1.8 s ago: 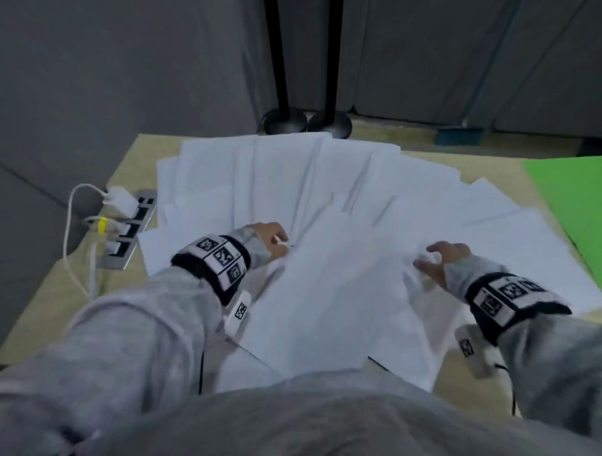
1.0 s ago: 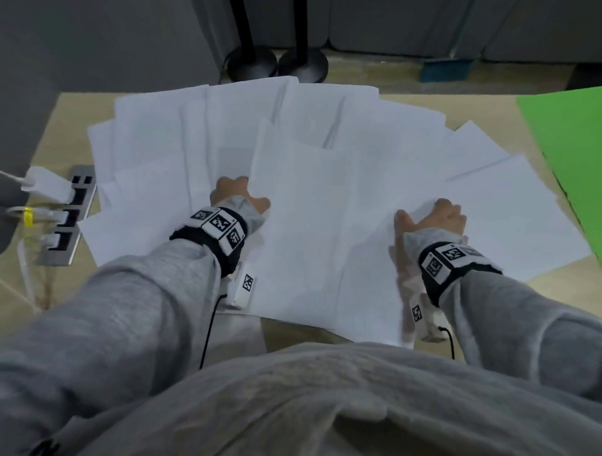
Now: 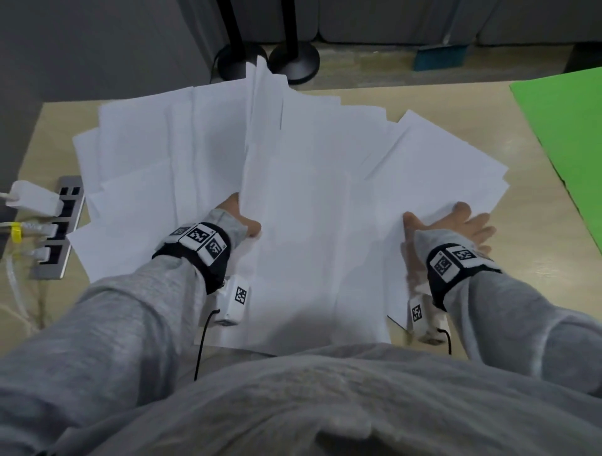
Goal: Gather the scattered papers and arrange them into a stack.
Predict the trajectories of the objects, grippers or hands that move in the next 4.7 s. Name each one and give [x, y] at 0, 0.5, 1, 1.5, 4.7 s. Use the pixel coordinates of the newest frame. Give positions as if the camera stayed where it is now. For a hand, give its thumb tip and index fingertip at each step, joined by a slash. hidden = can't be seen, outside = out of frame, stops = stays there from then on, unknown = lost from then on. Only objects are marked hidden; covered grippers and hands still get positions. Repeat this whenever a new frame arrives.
stack of white papers: [325, 216] [334, 215] [320, 208] [316, 216] [288, 221]
left hand: [255, 231]/[246, 211] [295, 233]/[277, 211] [282, 245]/[264, 235] [270, 238]/[251, 231] [252, 237]/[227, 218]
right hand: [407, 218]/[459, 211] [387, 195]/[422, 183] [394, 181]/[410, 193] [352, 224]/[365, 224] [339, 205]/[344, 192]

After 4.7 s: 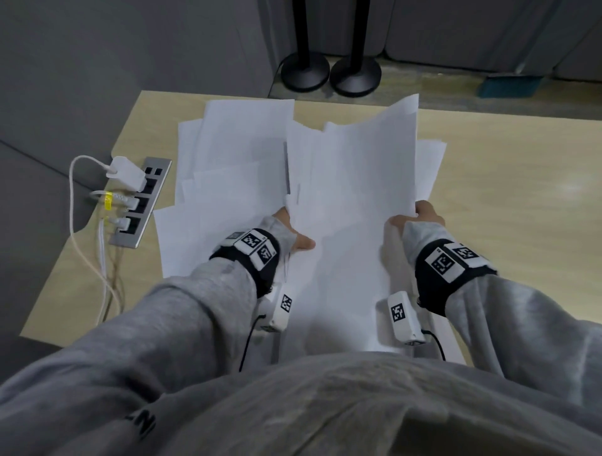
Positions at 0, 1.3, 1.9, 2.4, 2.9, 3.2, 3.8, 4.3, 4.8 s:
stack of white papers: [350, 230] [355, 133] [407, 21] [361, 104] [352, 121] [344, 157] [347, 187] [346, 187] [345, 165]
left hand: [315, 240]/[291, 218] [290, 170]/[283, 158] [291, 103]/[262, 79] [295, 179]/[269, 151] [281, 134]/[251, 119] [288, 148]/[267, 135] [271, 160]/[239, 115] [270, 151]/[247, 134] [295, 188]/[276, 170]
right hand: [404, 223]/[409, 210] [406, 152]/[425, 130] [467, 98]/[529, 65] [402, 169]/[435, 127] [436, 124]/[463, 95] [418, 129]/[445, 129] [476, 124]/[564, 62] [552, 54]/[527, 59] [389, 189]/[405, 164]

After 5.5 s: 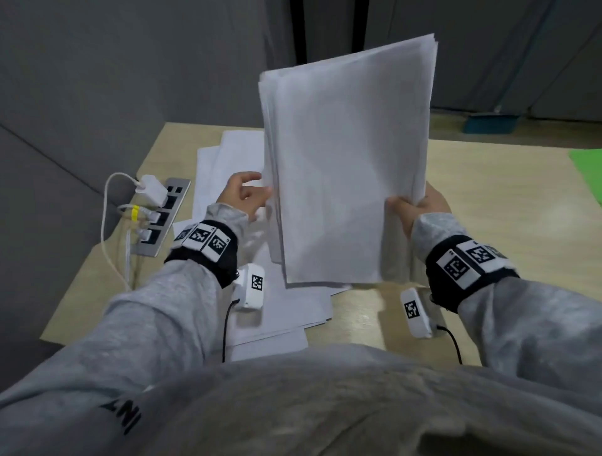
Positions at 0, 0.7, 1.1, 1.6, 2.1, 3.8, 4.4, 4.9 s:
stack of white papers: [350, 169] [338, 226] [323, 243] [329, 219] [347, 217] [363, 214] [338, 226] [329, 223]
left hand: [270, 189]/[261, 181] [226, 250]/[213, 241] [289, 239]/[263, 223] [286, 226]/[284, 206] [264, 200]/[253, 197] [263, 235]/[250, 238] [283, 224]/[272, 237] [294, 226]/[273, 227]
right hand: [392, 199]/[395, 188] [371, 230]/[388, 230] [360, 246]/[376, 242] [366, 231]/[396, 219] [382, 227]/[386, 213] [413, 225]/[414, 213] [370, 224]/[382, 215] [375, 227]/[386, 225]

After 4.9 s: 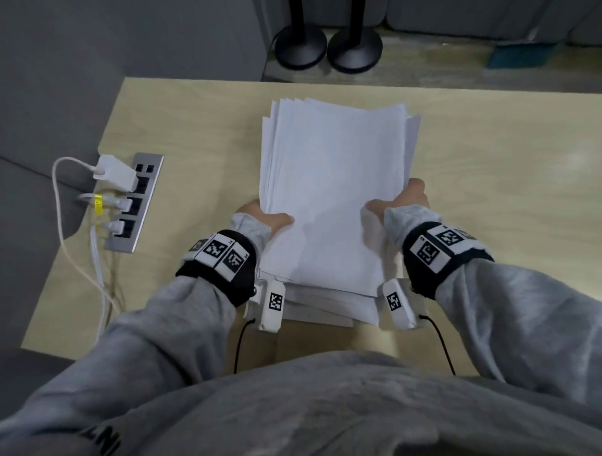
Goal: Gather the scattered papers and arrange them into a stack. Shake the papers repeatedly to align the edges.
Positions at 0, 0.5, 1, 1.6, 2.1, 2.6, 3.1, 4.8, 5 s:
stack of white papers: [331, 207] [327, 223] [321, 187] [375, 78] [381, 168] [375, 148] [373, 183] [346, 214] [345, 213]
left hand: [290, 214]/[265, 212] [276, 217]/[244, 219] [277, 229]/[253, 211] [266, 136]/[216, 110] [260, 133]/[198, 84] [279, 115]/[236, 66] [273, 98]/[217, 40] [202, 125]/[245, 137] [244, 148]/[250, 144]
right hand: [388, 212]/[400, 207] [373, 246]/[367, 218] [380, 223]/[375, 193] [450, 150]/[530, 81] [519, 109]/outside [458, 128]/[526, 64] [519, 112]/outside [431, 160]/[478, 146] [429, 163]/[477, 144]

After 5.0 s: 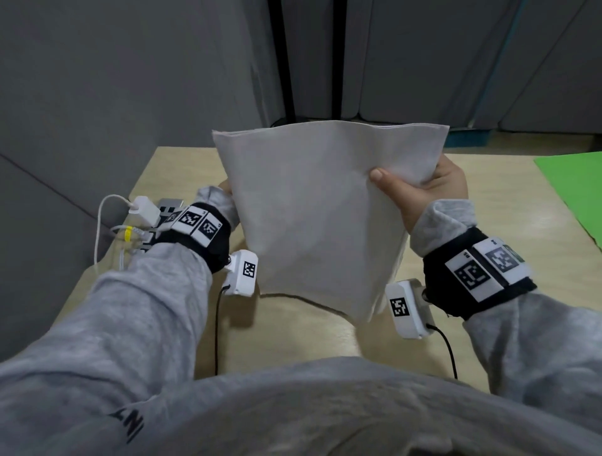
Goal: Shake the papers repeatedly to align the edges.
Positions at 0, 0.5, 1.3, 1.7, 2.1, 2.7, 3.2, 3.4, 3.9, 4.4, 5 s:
stack of white papers: [325, 212] [337, 223] [333, 157] [329, 164] [320, 173] [314, 177] [315, 168] [317, 172] [318, 194] [321, 181] [327, 187]
left hand: [256, 177]/[262, 171] [297, 215]/[288, 195] [284, 169]/[264, 153] [269, 160]/[250, 147] [270, 159]/[244, 133] [271, 150]/[242, 113] [266, 154]/[257, 156] [272, 144]/[278, 150] [233, 169]/[154, 129] [234, 181]/[230, 162] [241, 198]/[227, 190]
right hand: [369, 171]/[390, 158] [380, 165]/[400, 153] [381, 161]/[422, 122] [391, 156]/[427, 119] [386, 139]/[429, 100] [370, 125]/[370, 105] [369, 165]/[396, 136] [365, 165]/[405, 113] [374, 185]/[382, 175] [389, 179]/[393, 176] [410, 194]/[416, 183]

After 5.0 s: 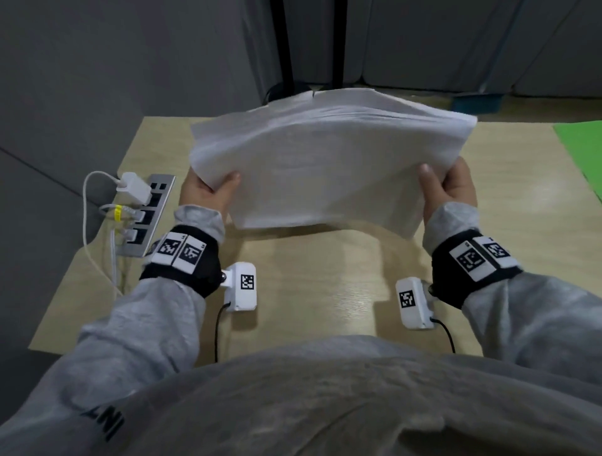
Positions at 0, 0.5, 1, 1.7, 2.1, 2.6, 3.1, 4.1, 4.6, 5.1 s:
stack of white papers: [329, 162] [320, 191] [321, 180] [324, 167] [320, 162] [317, 191] [315, 175] [326, 167] [339, 173] [324, 170]
left hand: [235, 174]/[219, 166] [248, 182]/[226, 172] [240, 188]/[227, 175] [237, 175]/[218, 174] [237, 180]/[218, 177] [247, 197]/[225, 187] [248, 187]/[213, 189] [275, 125]/[277, 102] [282, 153]/[268, 110] [274, 161]/[268, 132]
right hand: [421, 169]/[428, 156] [386, 182]/[409, 162] [403, 176]/[412, 157] [401, 161]/[415, 145] [403, 161]/[422, 143] [382, 182]/[399, 160] [389, 171]/[395, 159] [370, 141]/[365, 133] [396, 146]/[395, 131] [403, 100]/[440, 78]

